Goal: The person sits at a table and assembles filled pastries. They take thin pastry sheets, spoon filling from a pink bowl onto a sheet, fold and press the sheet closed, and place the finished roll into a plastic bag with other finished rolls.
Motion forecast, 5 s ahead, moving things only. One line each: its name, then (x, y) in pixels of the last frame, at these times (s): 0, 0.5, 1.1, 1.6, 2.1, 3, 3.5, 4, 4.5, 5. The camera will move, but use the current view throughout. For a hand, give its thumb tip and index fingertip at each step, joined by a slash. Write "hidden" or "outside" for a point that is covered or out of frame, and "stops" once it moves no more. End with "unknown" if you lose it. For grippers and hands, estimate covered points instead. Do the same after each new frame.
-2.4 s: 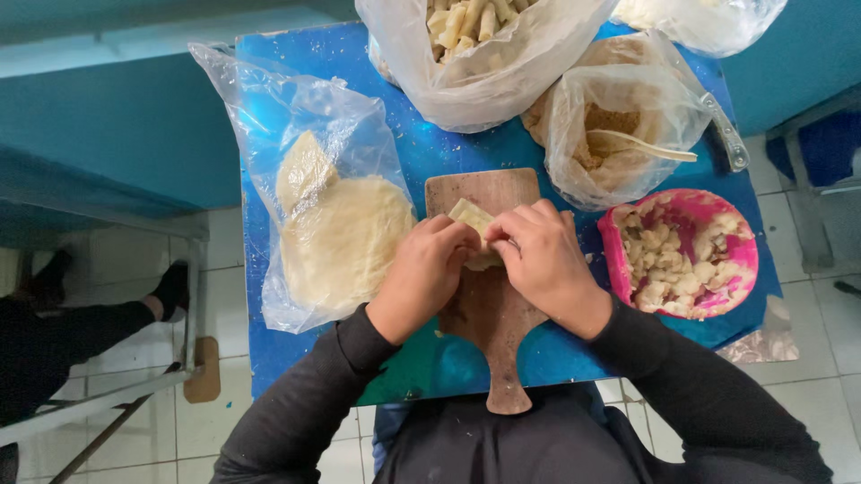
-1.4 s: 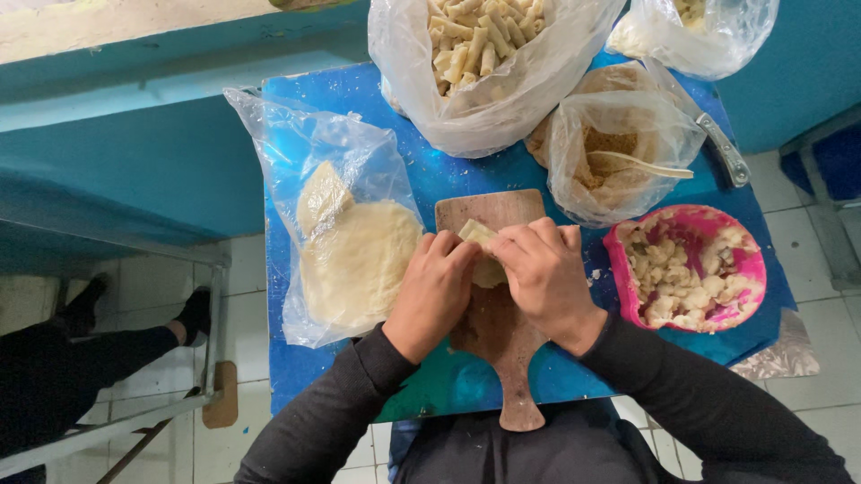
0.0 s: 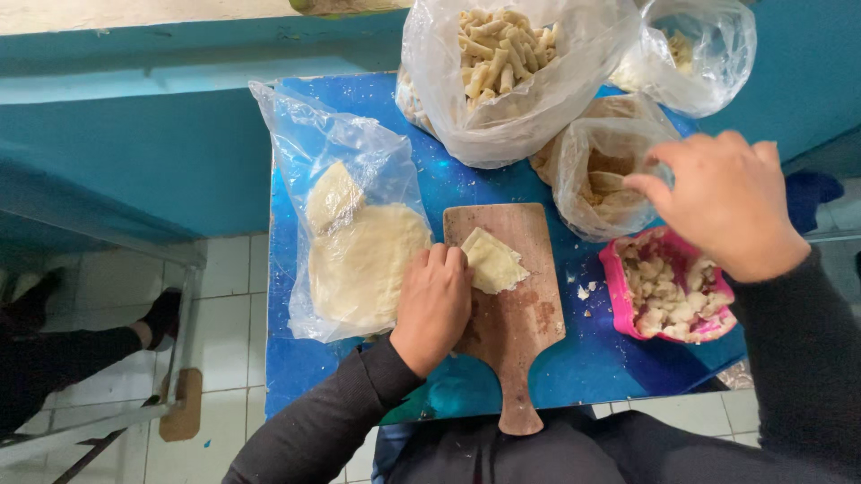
white plastic spoon: (612, 181) (640, 182) (638, 198) (535, 256) (628, 176) (527, 261) (526, 263) (531, 261) (632, 189) (627, 195)
small pastry sheet for a roll: (492, 262) (492, 262) (492, 262) (492, 262) (492, 262) (509, 264) (509, 265) (513, 268) (516, 268) (507, 264)
left hand: (467, 271)/(459, 270) (501, 270)/(495, 252) (495, 266)/(489, 244) (490, 266)/(487, 244) (490, 269)/(489, 245) (491, 269)/(487, 245) (489, 272)/(487, 246) (499, 274)/(501, 247) (499, 273)/(502, 245) (492, 277)/(496, 242)
right hand: (632, 182)/(655, 168) (658, 187)/(656, 178) (685, 192)/(669, 198) (587, 285)/(564, 260) (652, 173)/(648, 174) (562, 259)/(557, 251) (560, 271)/(551, 259) (570, 253)/(559, 254) (656, 218)/(659, 198) (526, 277)/(533, 273)

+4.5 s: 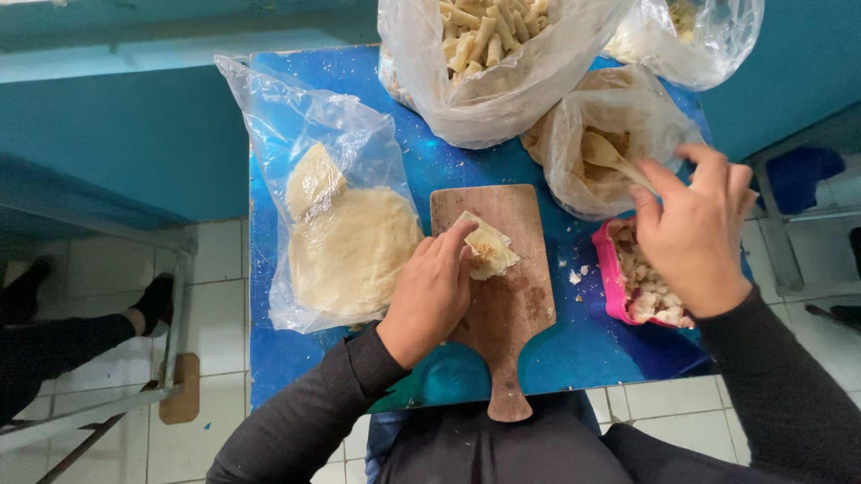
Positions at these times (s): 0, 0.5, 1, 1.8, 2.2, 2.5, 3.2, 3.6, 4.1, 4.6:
small pastry sheet for a roll: (488, 249) (481, 245) (473, 236) (477, 236) (478, 235) (476, 235) (471, 239) (474, 229) (468, 225) (470, 223)
left hand: (469, 254)/(472, 224) (463, 258)/(467, 221) (463, 266)/(476, 252) (457, 271)/(470, 253) (470, 274)/(474, 255) (471, 265)/(472, 255) (467, 249)/(464, 240) (457, 258)/(468, 252) (461, 246)/(466, 242) (452, 244)/(460, 232)
right hand: (640, 192)/(643, 169) (501, 259)/(509, 255) (498, 247)/(501, 238) (499, 268)/(490, 252) (503, 271)/(490, 254) (496, 265)/(495, 252) (492, 247)/(491, 241) (494, 250)/(485, 246) (487, 246)/(480, 238) (483, 231)/(481, 227)

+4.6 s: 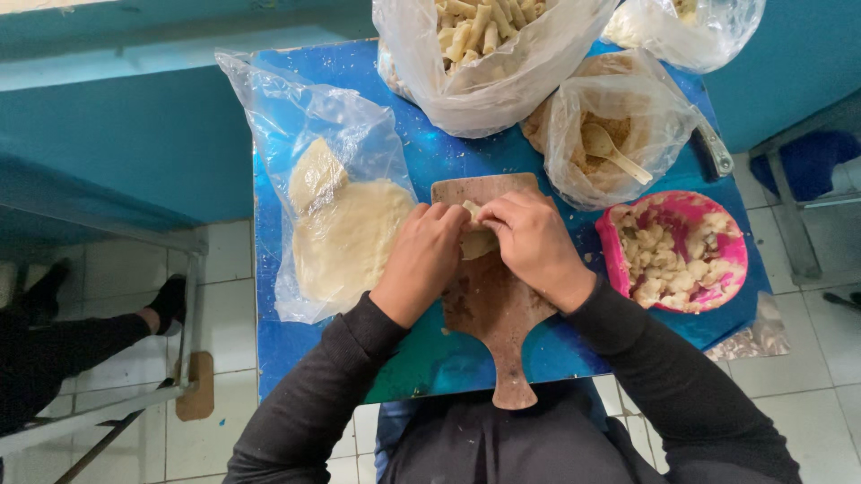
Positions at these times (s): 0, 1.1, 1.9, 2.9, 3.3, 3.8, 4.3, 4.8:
white plastic spoon: (613, 155) (613, 155) (612, 153) (569, 206) (514, 242) (633, 148) (626, 155) (626, 155)
small pastry sheet for a roll: (474, 212) (519, 123) hidden hidden hidden hidden hidden hidden
small pastry sheet for a roll: (478, 243) (478, 243) (517, 238) (497, 244) (497, 244) (502, 244) (496, 244) (492, 242)
left hand: (457, 234)/(464, 222) (458, 229)/(449, 226) (503, 237)/(501, 213) (469, 247)/(454, 244) (467, 246)/(458, 245) (484, 244)/(478, 231) (476, 246)/(484, 236) (476, 251)/(489, 235)
right hand: (487, 221)/(485, 216) (525, 141)/(522, 123) (635, 177)/(642, 161) (622, 208)/(610, 207) (573, 271)/(545, 242) (655, 169)/(655, 158) (520, 245)/(525, 240) (511, 242)/(509, 227)

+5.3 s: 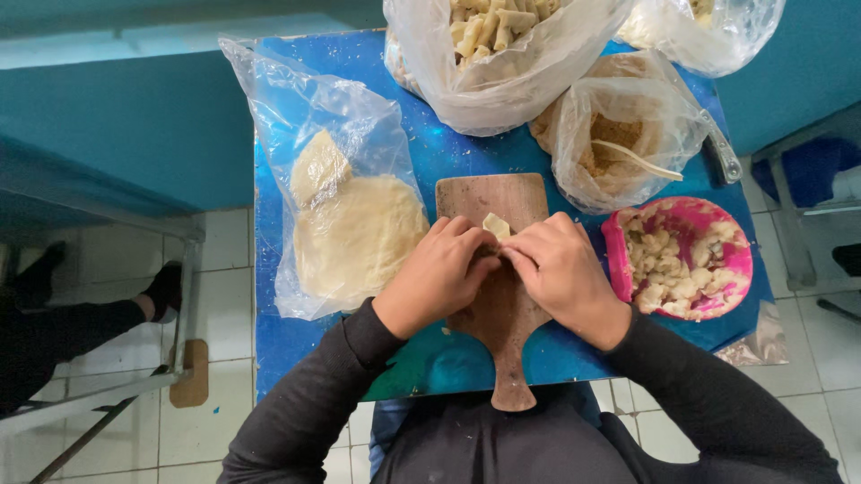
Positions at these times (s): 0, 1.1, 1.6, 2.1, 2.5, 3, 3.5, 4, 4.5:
small pastry sheet for a roll: (496, 231) (496, 223) (495, 222) (495, 233) (493, 230) (491, 219) (529, 180) (514, 95) hidden
left hand: (485, 267)/(488, 248) (485, 240)/(488, 238) (484, 245)/(495, 236) (481, 241)/(488, 235) (482, 237)/(485, 232) (399, 336)/(396, 331) (345, 286)/(343, 276) (349, 255)/(332, 195) (345, 139)/(325, 128)
right hand: (509, 253)/(507, 243) (511, 233)/(506, 232) (514, 242)/(502, 230) (508, 233)/(504, 230) (509, 231)/(498, 226) (497, 236)/(493, 217) (533, 183)/(531, 171) (540, 83)/(500, 85) outside

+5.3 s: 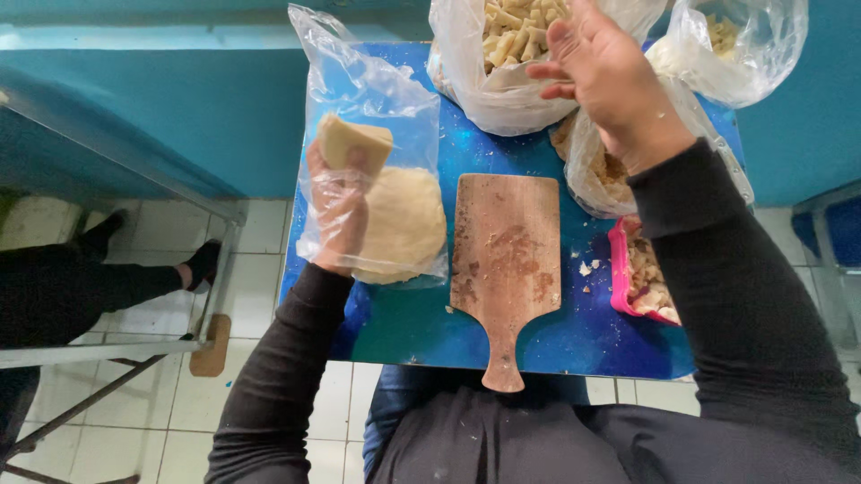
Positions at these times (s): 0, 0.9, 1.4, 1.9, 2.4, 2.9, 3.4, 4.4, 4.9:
stack of cut pastry sheets: (354, 145) (386, 197) (378, 258) (284, 280) (462, 192) (473, 220) (476, 221) (478, 231) (478, 242)
left hand: (361, 151)/(334, 119) (380, 216)/(349, 190) (383, 295)/(379, 253) (275, 328)/(300, 299) (460, 207)/(436, 145) (467, 233)/(469, 199) (467, 232)/(475, 196) (468, 238)/(476, 202) (473, 253)/(474, 211)
right hand: (552, 30)/outside (443, 222)/(428, 182) (419, 155)/(406, 144) (401, 281)/(363, 247) (501, 219)/(519, 175) (488, 232)/(500, 208) (496, 228)/(493, 221) (499, 229)/(491, 228) (508, 245)/(500, 250)

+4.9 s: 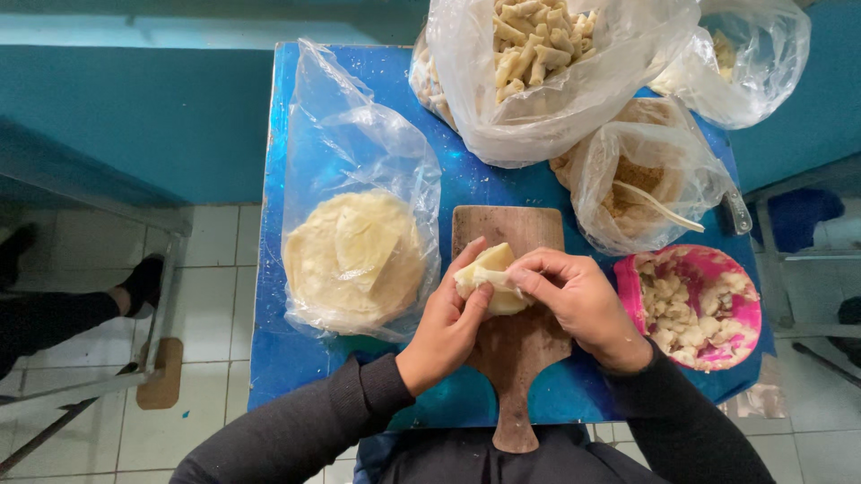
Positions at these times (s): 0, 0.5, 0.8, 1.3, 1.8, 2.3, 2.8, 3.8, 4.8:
stack of cut pastry sheets: (486, 272) (440, 248) (444, 248) (463, 263) (444, 250) (433, 247) (474, 260) (441, 244) (488, 272)
thin single pastry sheet: (500, 282) (504, 222) (501, 236) (499, 223) stops
thin single pastry sheet: hidden hidden hidden hidden (499, 251) (496, 251) (513, 239) hidden hidden
thin single pastry sheet: hidden hidden hidden hidden hidden hidden (478, 283) (506, 252) (515, 239)
left hand: (488, 289)/(483, 241) (427, 265)/(416, 225) (432, 261)/(424, 219) (474, 277)/(472, 237) (434, 260)/(426, 222) (423, 265)/(413, 223) (445, 275)/(466, 234) (437, 260)/(416, 216) (480, 293)/(485, 241)
right hand: (520, 277)/(510, 280) (516, 255)/(513, 240) (502, 278)/(509, 238) (493, 283)/(490, 268) (516, 261)/(508, 245) (500, 293)/(497, 262) (495, 287)/(491, 275) (511, 289)/(510, 276) (513, 277)/(512, 271)

